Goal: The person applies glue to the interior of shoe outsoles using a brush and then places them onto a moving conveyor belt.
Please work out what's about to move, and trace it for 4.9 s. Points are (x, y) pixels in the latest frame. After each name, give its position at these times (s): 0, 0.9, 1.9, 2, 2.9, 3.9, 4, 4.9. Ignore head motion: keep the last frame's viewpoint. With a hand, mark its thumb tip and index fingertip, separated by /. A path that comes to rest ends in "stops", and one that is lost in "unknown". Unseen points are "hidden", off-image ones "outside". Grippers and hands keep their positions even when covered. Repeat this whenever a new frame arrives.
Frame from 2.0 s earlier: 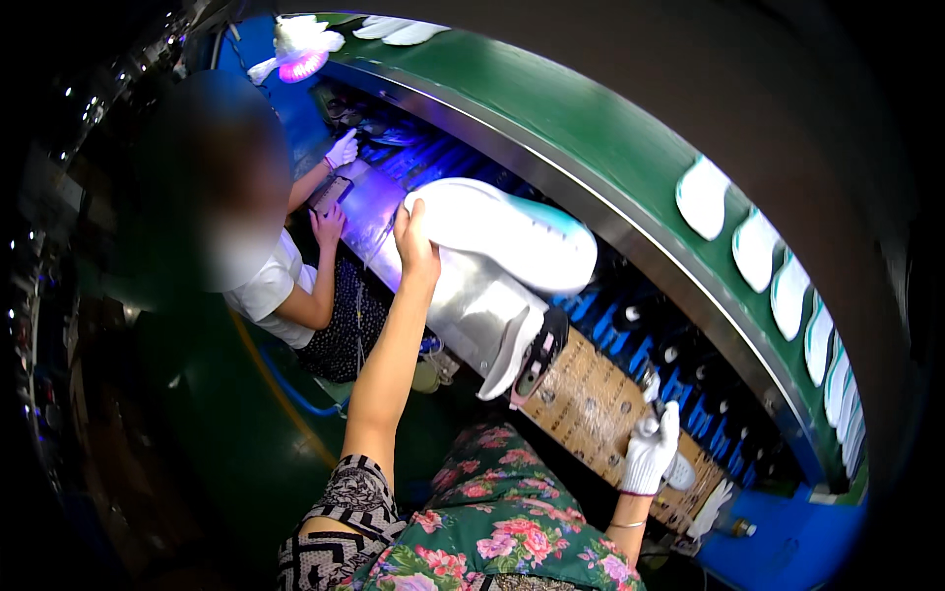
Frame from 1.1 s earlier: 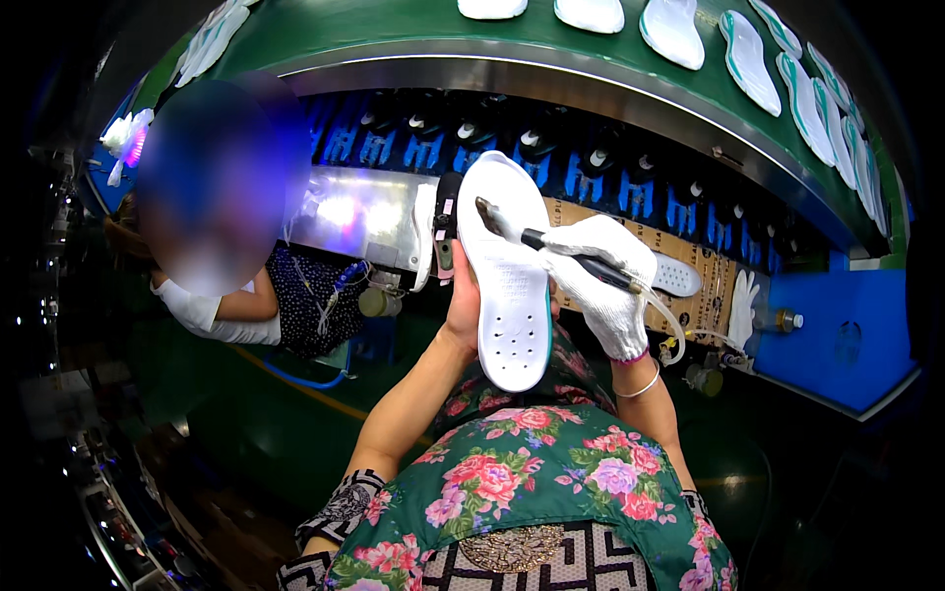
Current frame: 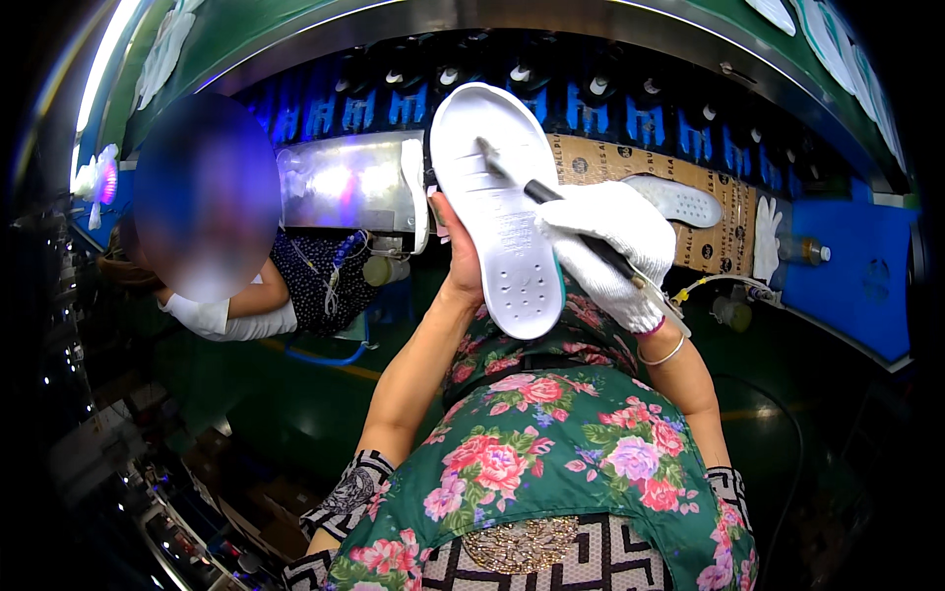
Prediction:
white outsole with teal trim: (499, 211) (457, 182) (398, 173) (400, 168) (514, 165) (498, 174) (490, 168) (496, 194)
black-handled glue brush with tube: (555, 204) (509, 267) (503, 270) (488, 249) (473, 271) (491, 262) (518, 216) (535, 220)
left hand: (427, 189)/(506, 156) (391, 181)/(509, 167) (330, 175)/(437, 132) (332, 168)/(441, 128) (489, 92)/(534, 127) (508, 111)/(514, 146) (463, 99)/(515, 120) (416, 195)/(482, 157)
right hand: (547, 251)/(533, 224) (522, 284)/(507, 269) (494, 286)/(479, 277) (494, 287)/(477, 277) (493, 294)/(475, 289) (502, 280)/(491, 267) (530, 229)/(525, 214) (537, 230)/(533, 212)

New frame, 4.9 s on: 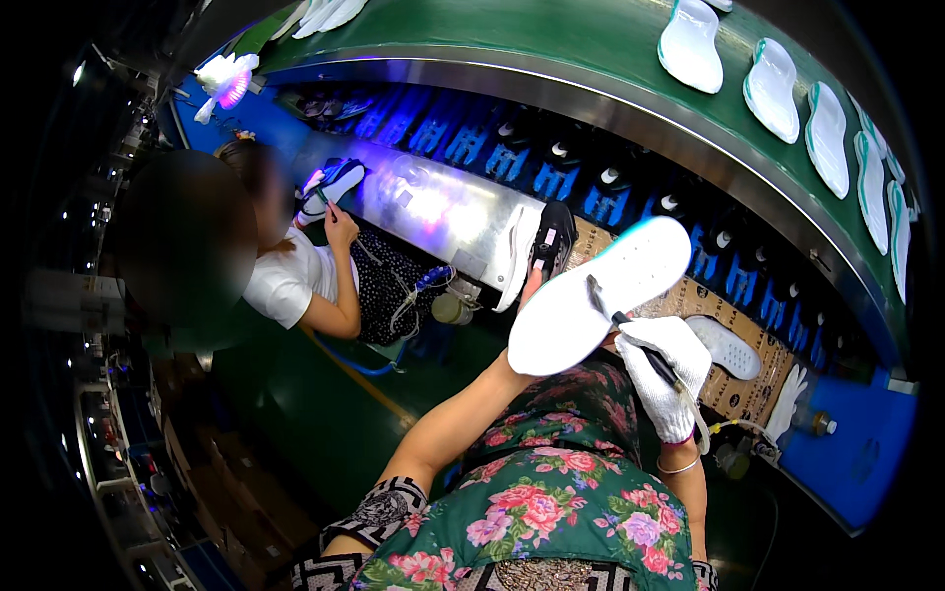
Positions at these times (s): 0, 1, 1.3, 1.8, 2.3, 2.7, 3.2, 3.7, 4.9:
white outsole with teal trim: (598, 297) (609, 284) (607, 273) (605, 261) (594, 245) (611, 243) (660, 266) (640, 259) (665, 41)
black-handled glue brush with tube: (629, 334) (629, 300) (623, 303) (601, 324) (621, 320) (594, 340) (575, 373) (596, 349) (655, 327)
left hand: (535, 269)/(598, 261) (569, 291)/(616, 280) (565, 281)/(617, 274) (543, 260)/(620, 251) (525, 243)/(614, 239) (538, 228)/(626, 244) (568, 216)/(655, 258) (566, 220)/(638, 244) (624, 64)/(652, 75)
right hand: (627, 342)/(631, 328) (617, 327)/(626, 296) (605, 341)/(634, 285) (602, 324)/(604, 299) (601, 354)/(599, 329) (591, 362)/(587, 347) (579, 391)/(573, 382) (590, 370)/(595, 357) (664, 332)/(668, 323)

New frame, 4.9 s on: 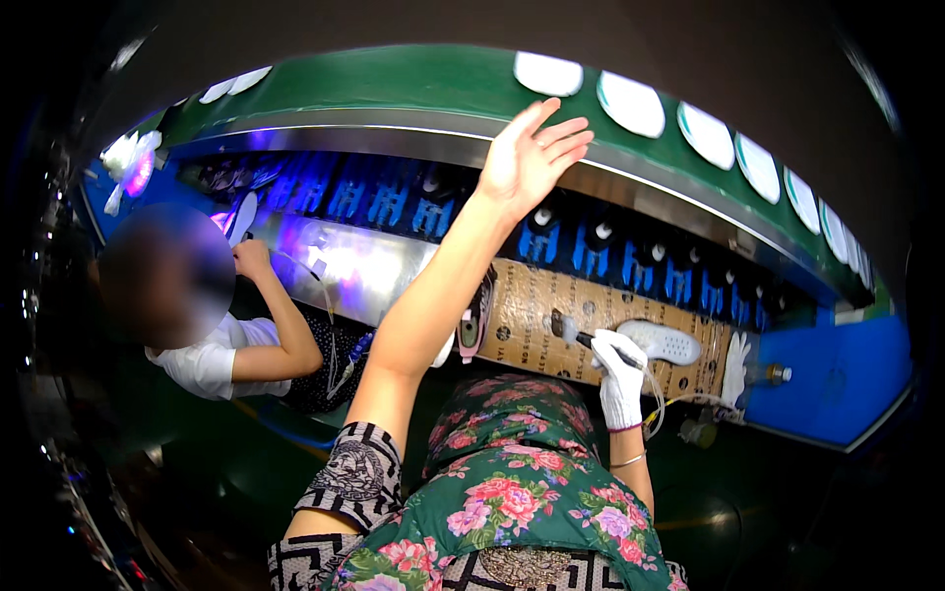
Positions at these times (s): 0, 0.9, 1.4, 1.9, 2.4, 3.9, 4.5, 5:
white outsole with teal trim: (250, 80) (231, 87) (447, 319) (559, 399) (577, 387) (495, 307) (533, 303) (574, 339)
black-handled glue brush with tube: (589, 341) (585, 324) (624, 319) (597, 377) (614, 351) (522, 414) (518, 422) (516, 429)
left hand: (522, 96)/(550, 101) (254, 97)/(245, 100) (376, 247)/(385, 238) (503, 355)/(576, 382) (514, 353)/(584, 351) (412, 289)/(527, 306) (436, 254)/(544, 274) (521, 261)/(561, 290)
right hand: (598, 344)/(601, 334) (597, 321)/(600, 314) (643, 325)/(645, 311) (601, 391)/(607, 380) (602, 365)/(605, 350) (525, 428)/(519, 425) (522, 445)/(516, 440) (524, 449)/(517, 441)

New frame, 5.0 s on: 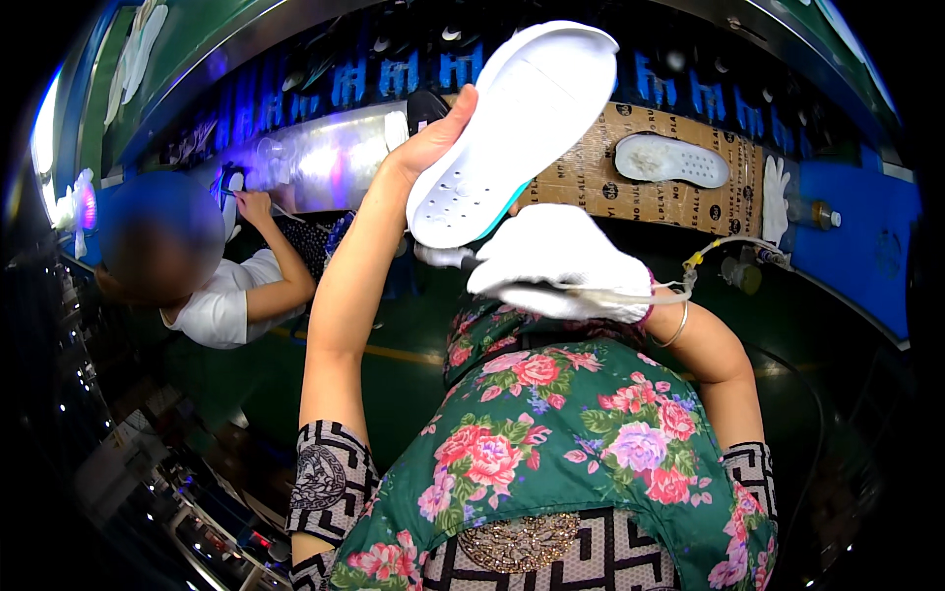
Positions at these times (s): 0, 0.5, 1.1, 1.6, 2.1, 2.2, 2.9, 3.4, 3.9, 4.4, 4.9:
white outsole with teal trim: (515, 137) (518, 163) (489, 128) (482, 175) (485, 162) (495, 163) (490, 156) (472, 136) (442, 120) (465, 104) (529, 95)
black-handled glue brush with tube: (481, 266) (490, 247) (551, 164) (529, 184) (525, 164) (527, 142) (509, 176) (490, 198) (516, 188) (504, 260) (523, 234)
left hand: (449, 78)/(521, 100) (539, 110)/(523, 142) (450, 80)/(513, 82) (444, 165)/(497, 152) (426, 184)/(505, 134) (444, 184)/(519, 139) (450, 178)/(517, 144) (417, 161)/(498, 113) (385, 144)/(483, 98) (386, 118)/(504, 88) (409, 94)/(553, 96)
right hand: (500, 289)/(482, 280) (506, 265)/(486, 254) (552, 173)/(552, 152) (530, 197)/(520, 182) (526, 186)/(510, 162) (523, 177)/(509, 146) (499, 202)/(490, 160) (495, 214)/(478, 184) (506, 230)/(489, 208) (511, 268)/(502, 256) (517, 268)/(505, 252)

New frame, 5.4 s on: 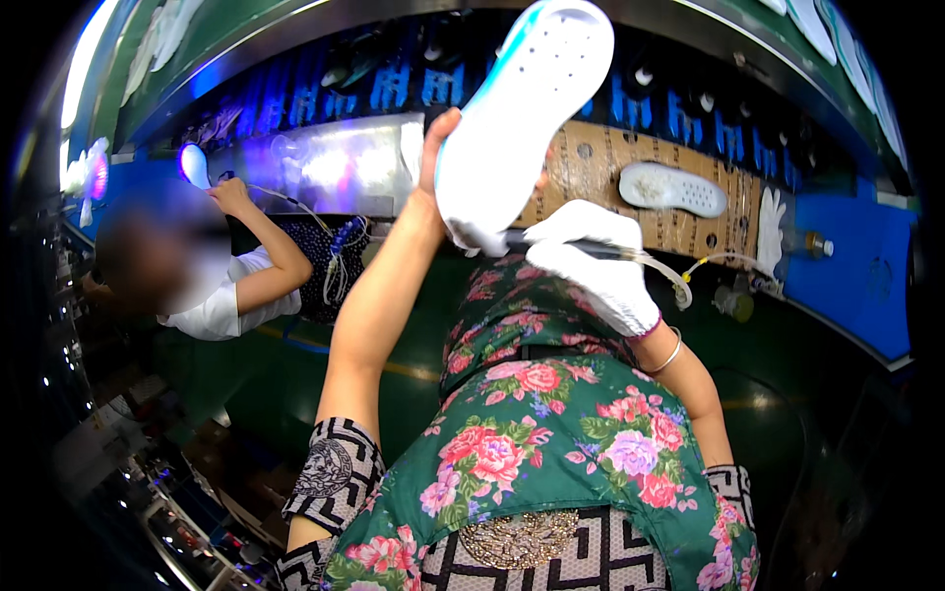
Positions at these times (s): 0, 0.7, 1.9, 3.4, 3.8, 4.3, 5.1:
white outsole with teal trim: (518, 121) outside hidden hidden hidden hidden hidden
white outsole with teal trim: hidden (115, 55) (110, 91) (614, 247) (581, 238) (526, 202) (503, 165)
black-handled glue brush with tube: (532, 241) (636, 178) (614, 166) (656, 197) (623, 217) (609, 299) (560, 311)
left hand: (442, 103)/(541, 108) outside (141, 61)/(130, 69) (535, 217)/(609, 178) (487, 199)/(587, 177) (417, 187)/(526, 141) (381, 151)/(534, 146)
right hand: (537, 257)/(534, 240) (652, 185)/(652, 175) (628, 161)/(629, 152) (641, 227)/(644, 204) (620, 242)/(622, 226) (581, 310)/(573, 296) (566, 321)/(553, 326)

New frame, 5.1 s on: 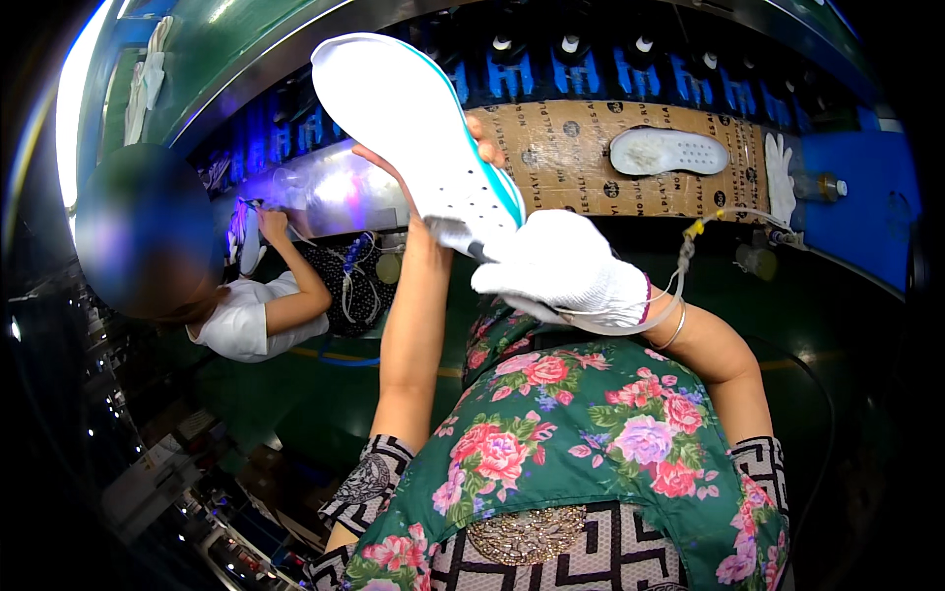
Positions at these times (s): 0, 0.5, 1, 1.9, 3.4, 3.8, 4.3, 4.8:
white outsole with teal trim: (422, 145) (457, 133) (536, 171) (522, 162) (506, 165) (531, 164) (500, 161) (471, 135)
black-handled glue brush with tube: (495, 262) (495, 284) (501, 268) (491, 252) (542, 152) (518, 161) (513, 169) (488, 208)
left hand: (347, 156)/(464, 126) (368, 118)/(500, 97) (516, 106)/(553, 148) (530, 101)/(546, 159) (449, 199)/(521, 151) (483, 202)/(543, 161) (452, 184)/(538, 145) (421, 170)/(509, 118)
right hand: (509, 274)/(483, 273) (518, 309)/(488, 302) (523, 300)/(504, 293) (516, 277)/(493, 265) (540, 183)/(536, 159) (529, 191)/(517, 156) (498, 209)/(497, 153) (505, 217)/(492, 180)

